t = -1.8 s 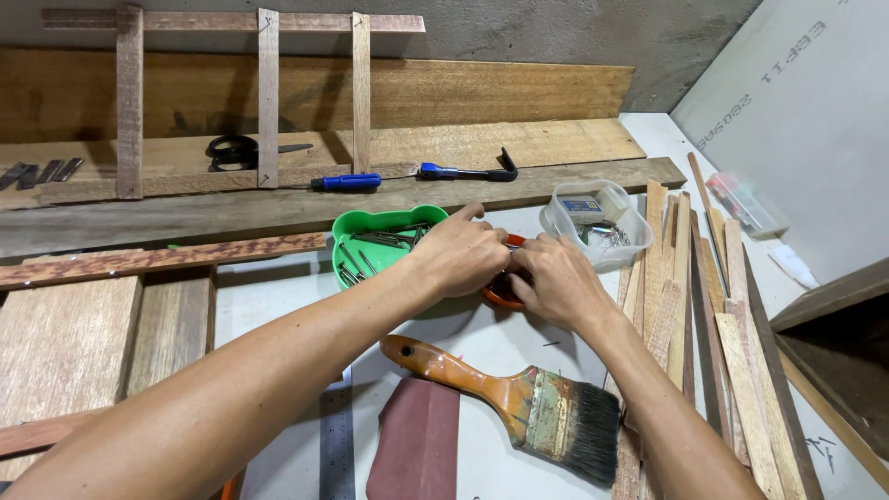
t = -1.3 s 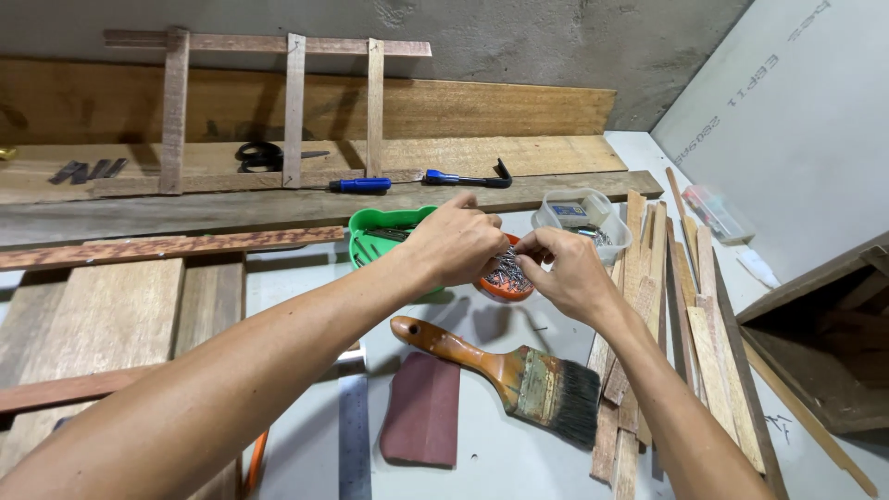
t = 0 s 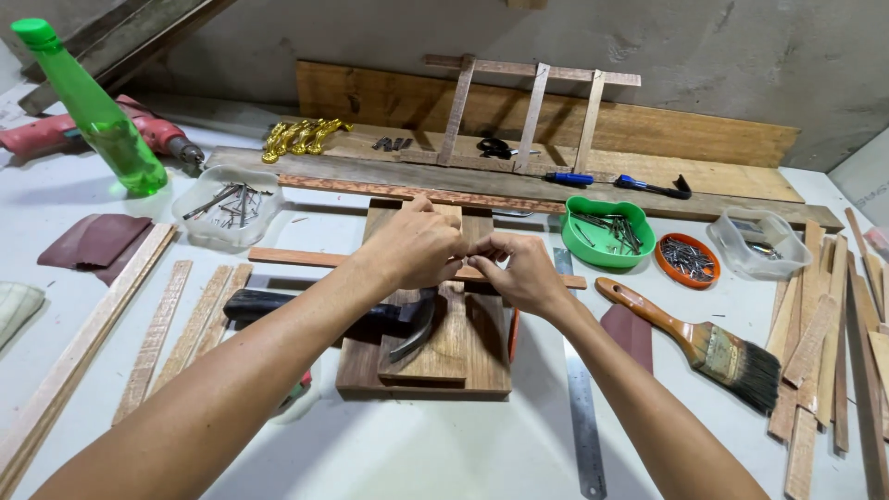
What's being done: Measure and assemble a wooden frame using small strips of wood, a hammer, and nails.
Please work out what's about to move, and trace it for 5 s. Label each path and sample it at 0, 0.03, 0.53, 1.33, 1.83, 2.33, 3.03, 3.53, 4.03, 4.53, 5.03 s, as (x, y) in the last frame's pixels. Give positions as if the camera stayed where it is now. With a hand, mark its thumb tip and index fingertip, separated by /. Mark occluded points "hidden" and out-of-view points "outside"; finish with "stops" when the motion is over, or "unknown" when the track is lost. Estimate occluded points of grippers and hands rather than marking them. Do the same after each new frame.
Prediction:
claw hammer with black handle: (354, 314) (354, 314) (358, 315) (369, 266) (373, 257) (380, 250) (374, 257) (361, 259) stops
small steel nail: (465, 258) (461, 261) (451, 275) (456, 281) (453, 278) (451, 277) (452, 277) (452, 276) (452, 275) (453, 275) hidden
left hand: (458, 267)/(449, 261) (453, 269)/(445, 263) (380, 359)/(371, 309) (386, 281)/(378, 280) (408, 269)/(427, 241) (414, 257)/(433, 229) (413, 265)/(429, 239) (396, 267)/(414, 243) (413, 263)/(431, 239) (414, 263)/(431, 241) (403, 264)/(425, 229)
right hand: (474, 259)/(472, 254) (470, 262)/(467, 256) (455, 278)/(459, 274) (459, 282)/(460, 277) (458, 283)/(463, 277) (457, 284)/(461, 279) (456, 285)/(468, 280) (458, 280)/(461, 276) (455, 279)/(462, 278) (454, 276)/(468, 264) (465, 277)/(463, 257)

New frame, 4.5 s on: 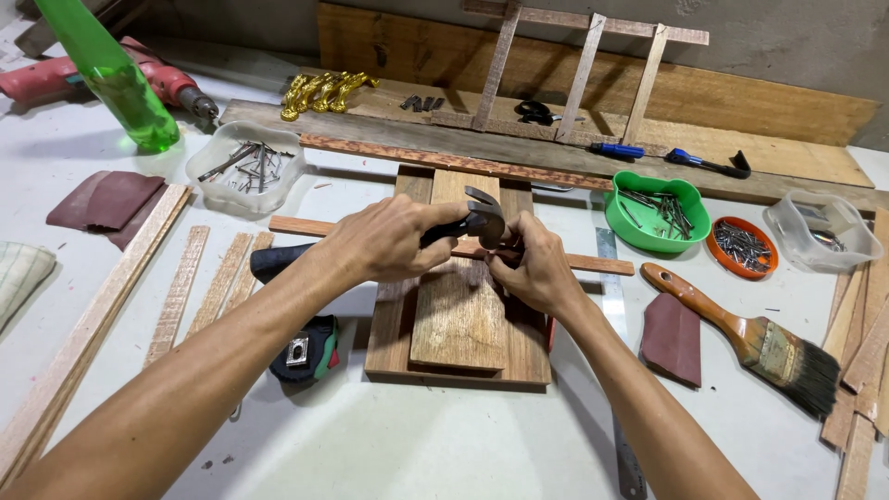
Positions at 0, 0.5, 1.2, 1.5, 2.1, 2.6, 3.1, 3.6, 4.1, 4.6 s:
claw hammer with black handle: (403, 237) (400, 238) (406, 247) (411, 237) (402, 255) (404, 259) (401, 251) (395, 245) (396, 288) (392, 289)
left hand: (450, 242)/(468, 218) (440, 243)/(463, 205) (447, 267)/(473, 225) (448, 252)/(479, 209) (443, 266)/(467, 235) (453, 276)/(487, 232) (443, 259)/(479, 226) (435, 254)/(455, 208) (422, 317)/(441, 290) (471, 310)/(475, 290)
right hand: (488, 255)/(505, 242) (500, 256)/(499, 235) (497, 258)/(498, 247) (497, 260)/(492, 245) (492, 260)/(484, 246) (496, 261)/(494, 246) (495, 259)/(490, 246) (492, 256)/(489, 244) (482, 257)/(490, 245) (546, 297)/(541, 261)

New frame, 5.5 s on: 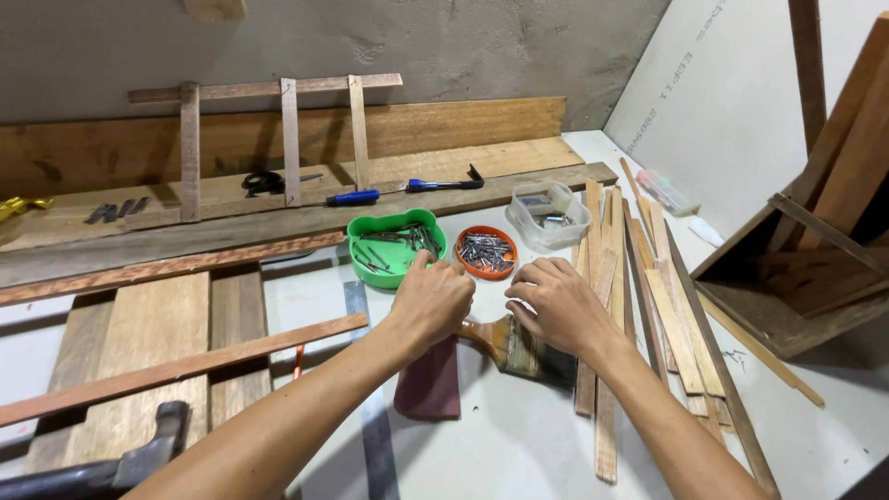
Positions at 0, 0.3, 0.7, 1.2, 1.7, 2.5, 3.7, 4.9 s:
claw hammer with black handle: (83, 479) (83, 479) (83, 479) (83, 479) (83, 479) (83, 479) outside outside
small steel nail: hidden hidden hidden (494, 254) (445, 282) (165, 388) (119, 395) (120, 400)
left hand: (461, 297)/(455, 300) (468, 252)/(465, 256) (473, 250)/(464, 251) (482, 259)/(482, 248) (436, 289)/(434, 285) (155, 410)/(145, 401) outside outside
right hand: (513, 308)/(511, 296) (507, 276)/(504, 266) (496, 265)/(495, 259) (505, 260)/(509, 259) (459, 290)/(455, 280) (182, 373)/(190, 368) (122, 401)/(131, 395) (125, 406)/(135, 398)

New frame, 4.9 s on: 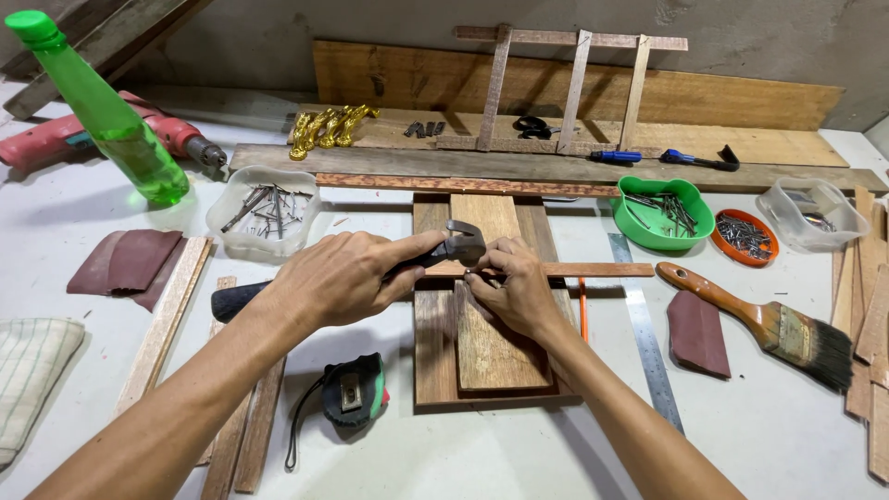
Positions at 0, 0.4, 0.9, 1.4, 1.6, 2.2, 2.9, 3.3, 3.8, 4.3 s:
claw hammer with black handle: (375, 274) (378, 270) (371, 257) (382, 265) (385, 263) (380, 283) (375, 283) (372, 285) (351, 281) (491, 310)
left hand: (418, 279)/(442, 238) (419, 275)/(446, 231) (412, 259)/(431, 210) (417, 267)/(444, 220) (416, 270)/(440, 226) (416, 284)/(443, 250) (419, 282)/(446, 242) (421, 285)/(445, 251) (400, 283)/(396, 255) (528, 321)/(514, 303)
right hand: (471, 278)/(476, 274) (470, 279)/(478, 275) (477, 272)/(472, 266) (477, 275)/(472, 266) (480, 273)/(478, 254) (476, 271)/(478, 238) (488, 272)/(479, 233) (481, 272)/(477, 239) (479, 277)/(469, 255) (625, 290)/(601, 276)

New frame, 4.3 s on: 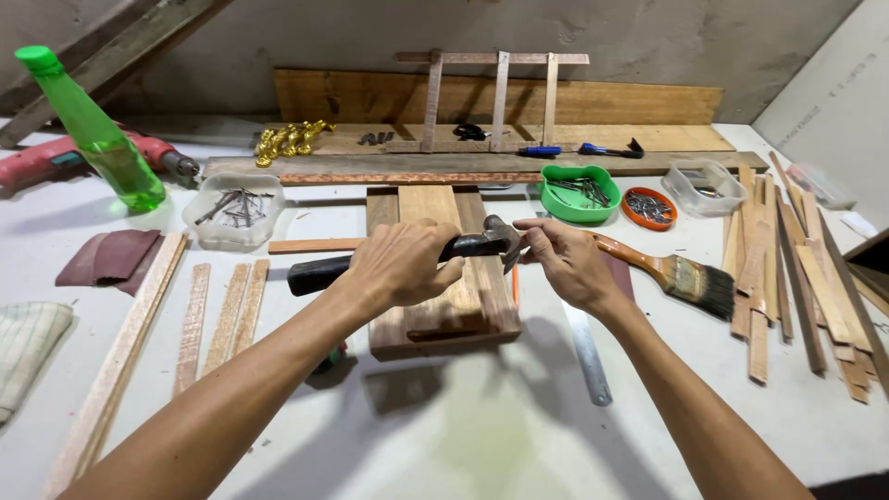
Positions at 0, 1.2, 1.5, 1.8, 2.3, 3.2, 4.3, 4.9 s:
claw hammer with black handle: (424, 258) (618, 346) stops
wooden board with two cross strips: (436, 250) (436, 250) (436, 250) (436, 250) (427, 234) (421, 218) (409, 228) (414, 228)
left hand: (452, 261)/(442, 250) (641, 359)/(624, 333) (552, 309)/(542, 295) (441, 254)/(436, 229) (412, 231)/(402, 227) (422, 231)/(405, 228) (416, 268)/(377, 213) (444, 262)/(378, 235)
right hand: (529, 232)/(513, 226) (669, 318)/(679, 308) (564, 278)/(569, 266) (473, 248)/(479, 228) (450, 231)/(453, 221) (438, 286)/(473, 211) (490, 236)/(484, 211) (465, 227)/(464, 218)

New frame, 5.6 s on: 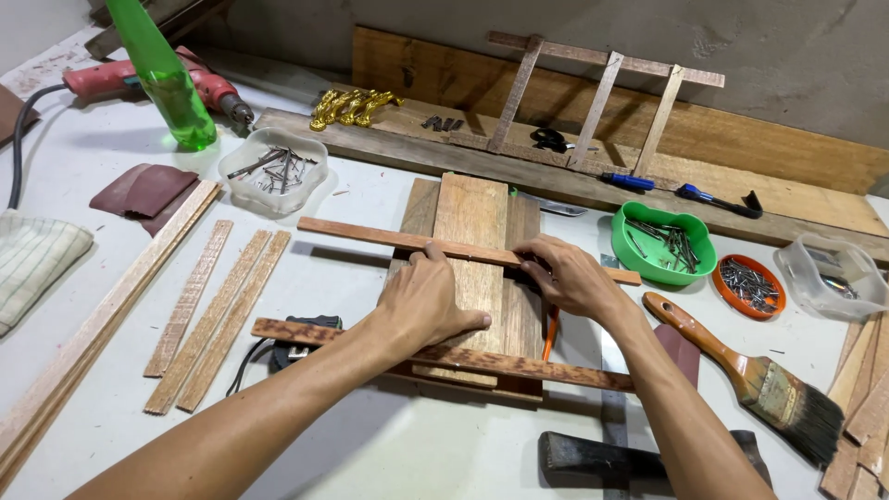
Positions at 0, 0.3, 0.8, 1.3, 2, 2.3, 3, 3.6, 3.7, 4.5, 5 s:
wooden board with two cross strips: (465, 274) (468, 273) (467, 283) (468, 285) (465, 297) (467, 300) (456, 281) stops
left hand: (485, 324)/(423, 249) (436, 260)/(434, 229) (434, 269)/(440, 249) (435, 274)/(440, 254) (424, 279)/(424, 271) (426, 282)/(417, 275) (545, 311)/(502, 313) (756, 442)/(740, 418) (799, 470)/(781, 439) outside outside
right hand: (523, 266)/(518, 252) (508, 275)/(509, 250) (507, 281)/(509, 267) (503, 284)/(510, 272) (501, 292)/(515, 284) (506, 298)/(518, 292) (630, 361)/(649, 367) outside outside outside outside

